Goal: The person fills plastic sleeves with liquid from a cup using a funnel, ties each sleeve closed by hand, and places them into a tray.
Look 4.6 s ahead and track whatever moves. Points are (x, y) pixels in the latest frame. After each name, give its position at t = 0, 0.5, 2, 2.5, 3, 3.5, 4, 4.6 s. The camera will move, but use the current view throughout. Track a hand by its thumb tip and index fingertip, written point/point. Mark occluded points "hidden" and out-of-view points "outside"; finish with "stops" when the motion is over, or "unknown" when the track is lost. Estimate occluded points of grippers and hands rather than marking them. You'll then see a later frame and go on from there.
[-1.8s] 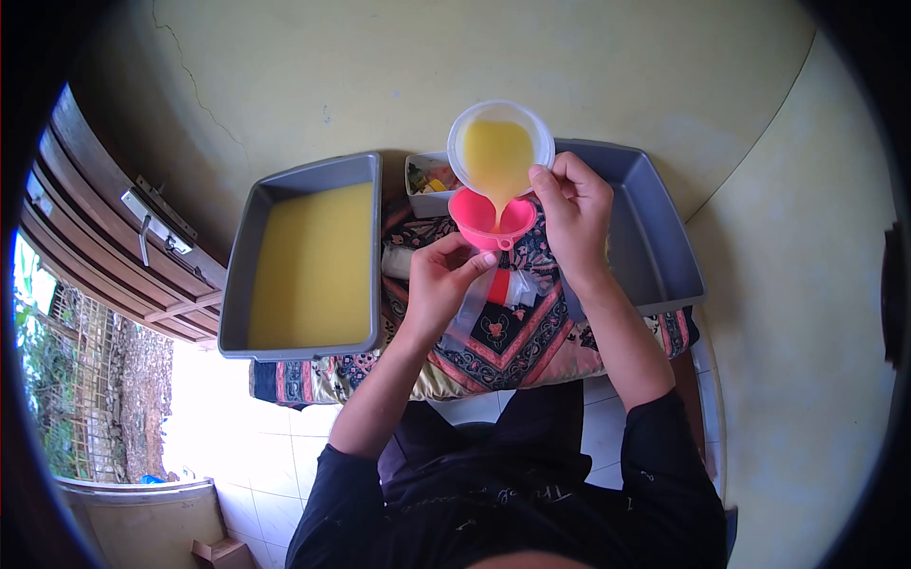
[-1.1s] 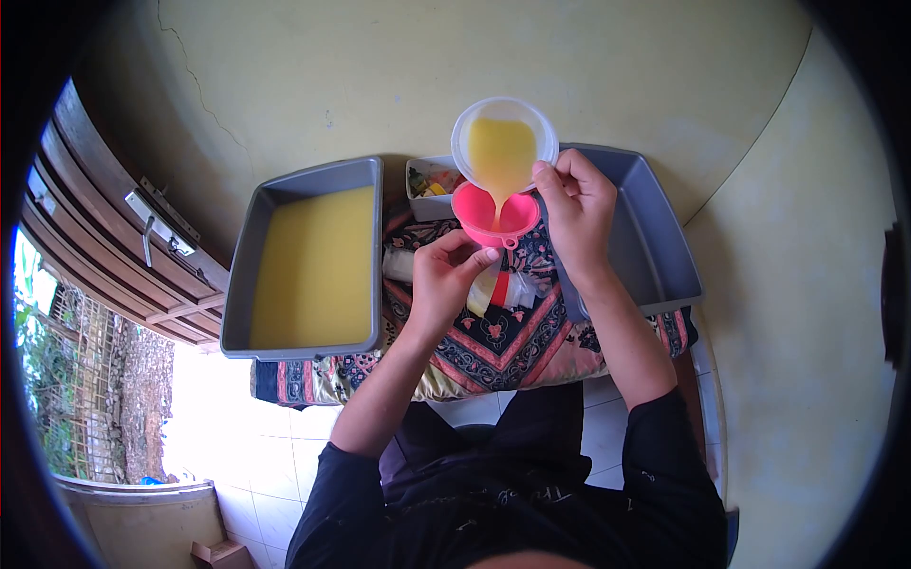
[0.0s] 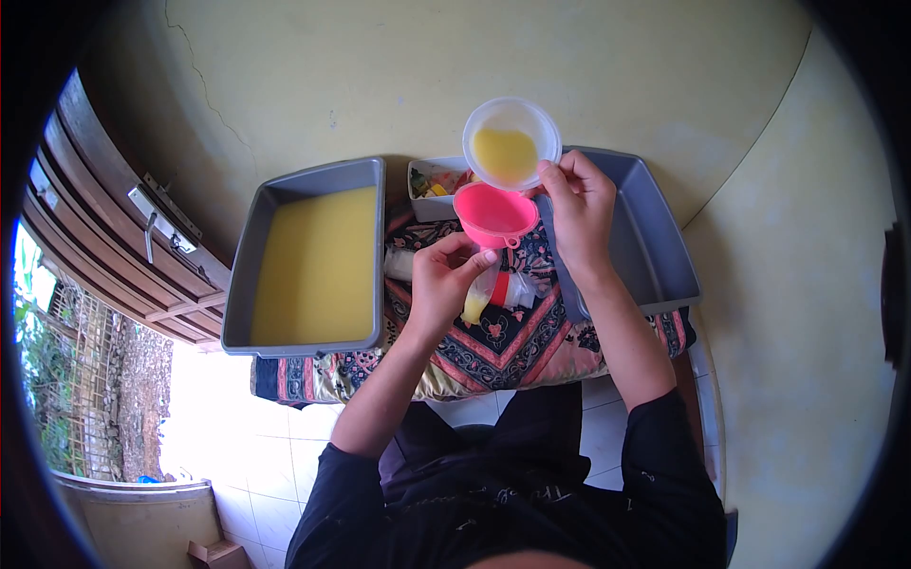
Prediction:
translucent plastic cup: (511, 144) (507, 152) (474, 232) stops
pink funnel: (495, 215) (494, 215) (430, 213) (467, 213) (478, 225) stops
clear plastic sleeve: (478, 296) (477, 295) (445, 282) (460, 286) (457, 285) (470, 271) (495, 274) (502, 283)
left hand: (494, 249)/(491, 239) (495, 249)/(491, 240) (445, 244)/(442, 234) (469, 248)/(468, 236) (460, 242)/(458, 239) (453, 223)/(463, 214) (478, 253)/(492, 252) (492, 269)/(504, 276)
right hand: (542, 158)/(550, 182) (539, 164)/(549, 186) (488, 230)/(491, 241) (476, 235)/(485, 211) (482, 238)/(489, 222) (473, 244)/(479, 238) (496, 213)/(498, 218) (497, 232)/(501, 238)

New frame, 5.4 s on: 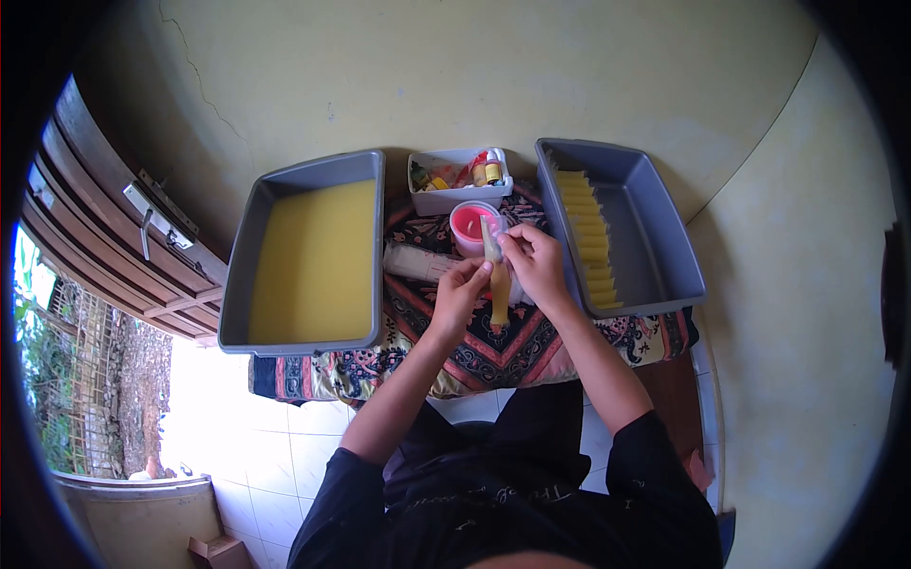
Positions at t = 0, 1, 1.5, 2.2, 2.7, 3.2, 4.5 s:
clear plastic sleeve: (500, 282) (501, 322) (497, 324) (480, 317) (490, 302) (491, 298) (482, 312)
left hand: (485, 258)/(497, 261) (481, 285)/(518, 290) (497, 318)/(504, 321) (488, 292)/(490, 301) (495, 307)/(490, 300) (495, 307)/(491, 294) (485, 310)/(484, 298)
right hand: (501, 236)/(504, 242) (508, 264)/(512, 269) (508, 282)/(509, 290) (508, 278)/(481, 265) (514, 281)/(518, 286) (513, 260)/(509, 280) (487, 292)/(491, 299)

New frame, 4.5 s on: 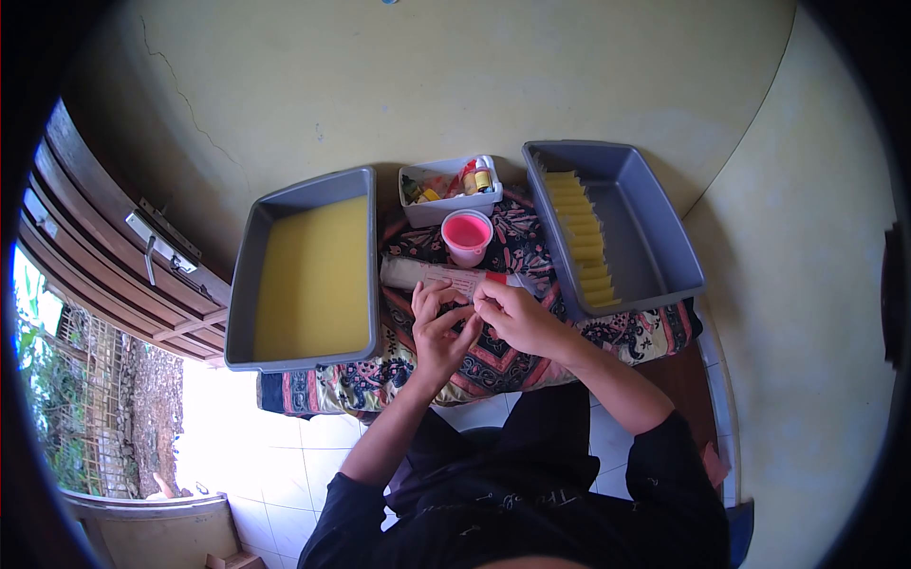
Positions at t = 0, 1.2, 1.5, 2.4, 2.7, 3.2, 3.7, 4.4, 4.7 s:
left hand: (478, 316)/(475, 304) (486, 306)/(482, 306) (482, 308)/(478, 300) (486, 305)/(479, 298) (485, 300)/(478, 294) (477, 294)/(472, 292) (470, 305)/(479, 291) (481, 314)/(473, 304) (481, 305)/(474, 300)
right hand: (477, 298)/(482, 305) (491, 303)/(498, 297) (490, 307)/(493, 304) (491, 306)/(488, 290) (486, 296)/(487, 284) (491, 287)/(483, 285) (481, 298)/(480, 304) (494, 292)/(498, 300) (491, 301)/(488, 288)

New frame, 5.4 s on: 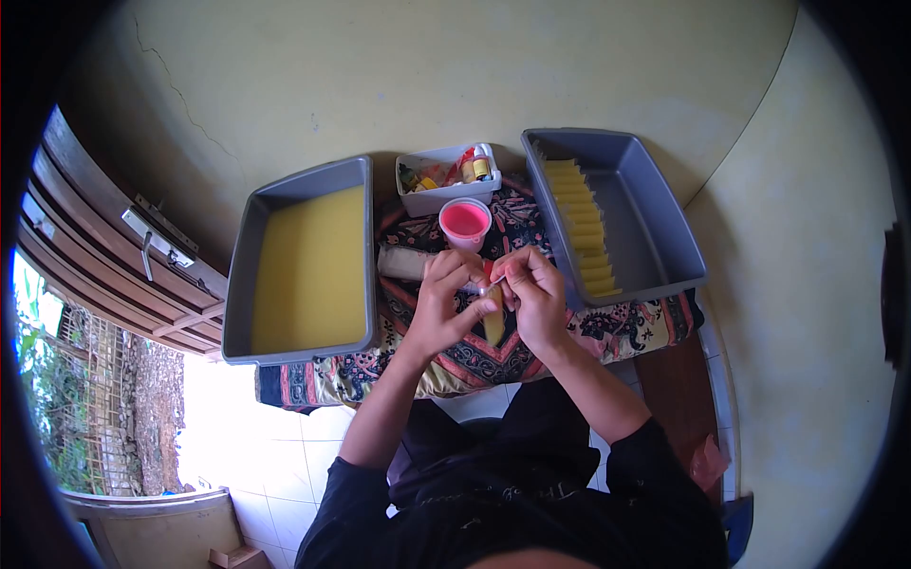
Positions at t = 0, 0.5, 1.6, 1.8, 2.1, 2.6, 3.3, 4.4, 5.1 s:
clear plastic sleeve: (492, 313) (497, 302) (476, 310) (482, 319) (484, 313) (486, 321) (477, 294) (595, 250) (593, 251)
left hand: (501, 305)/(478, 282) (500, 289)/(479, 283) (479, 278)/(486, 278) (482, 292)/(490, 294) (479, 289)/(486, 291) (493, 303)/(500, 303) (474, 277)/(472, 255) (575, 245)/(572, 234) (572, 237)/(573, 240)
right hand: (507, 257)/(503, 274) (509, 254)/(505, 271) (494, 247)/(494, 263) (499, 244)/(497, 262) (489, 245)/(490, 263) (505, 242)/(506, 260) (519, 240)/(517, 212) (628, 244)/(623, 235) (615, 246)/(615, 245)

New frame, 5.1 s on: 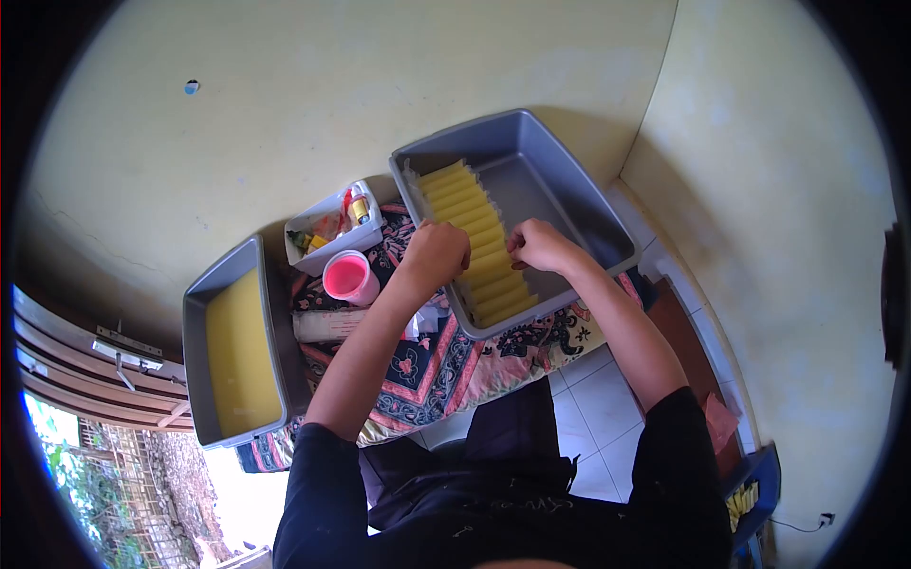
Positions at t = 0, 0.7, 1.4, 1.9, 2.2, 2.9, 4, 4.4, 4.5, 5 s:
clear plastic sleeve: hidden hidden hidden hidden hidden (399, 324) (380, 362) (356, 351) (355, 354) (350, 362)
left hand: (454, 259)/(458, 261) (454, 264)/(451, 261) (449, 270)/(449, 261) (385, 322)/(380, 315) (360, 341)/(358, 335) (402, 337)/(391, 304) (335, 317)/(334, 309) (295, 318)/(292, 311) (286, 319)/(283, 311) (329, 336)/(321, 318)
right hand: (515, 250)/(515, 248) (511, 264)/(509, 258) (506, 234)/(509, 231) (434, 281)/(440, 278) (389, 321)/(389, 316) (411, 310)/(408, 305) (364, 360)/(360, 347) (391, 366)/(375, 342) (395, 365)/(382, 342) (348, 341)/(351, 340)

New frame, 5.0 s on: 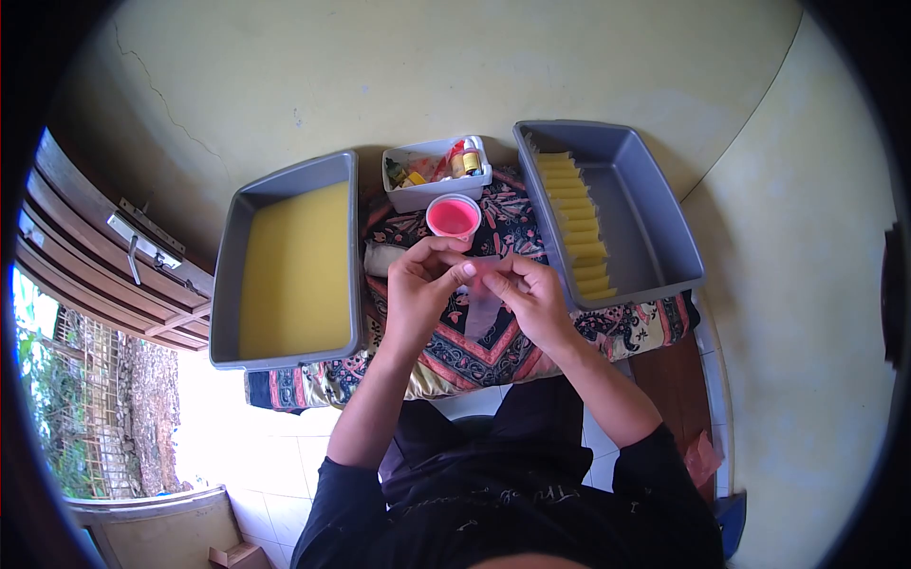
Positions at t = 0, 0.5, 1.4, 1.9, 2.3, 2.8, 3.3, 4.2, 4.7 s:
pink funnel: (453, 216) (453, 216) (453, 216) (453, 216) (449, 214) (451, 211) (470, 193) (485, 220) (475, 224)
clear plastic sleeve: (483, 297) (441, 267) (476, 316) (457, 300) (432, 300) (423, 285) (428, 285) (440, 286) (438, 283)
left hand: (473, 264)/(466, 243) (396, 239)/(381, 220) (479, 299)/(477, 281) (449, 274)/(448, 270) (426, 272)/(425, 269) (420, 268)/(420, 265) (425, 266)/(426, 264) (442, 262)/(444, 261) (438, 261)/(440, 257)
right hand: (487, 275)/(484, 276) (496, 298)/(496, 293) (488, 290)/(489, 286) (462, 261)/(463, 247) (454, 232)/(455, 223) (459, 217)/(459, 211) (481, 212)/(481, 206) (518, 227)/(509, 222) (506, 244)/(499, 235)

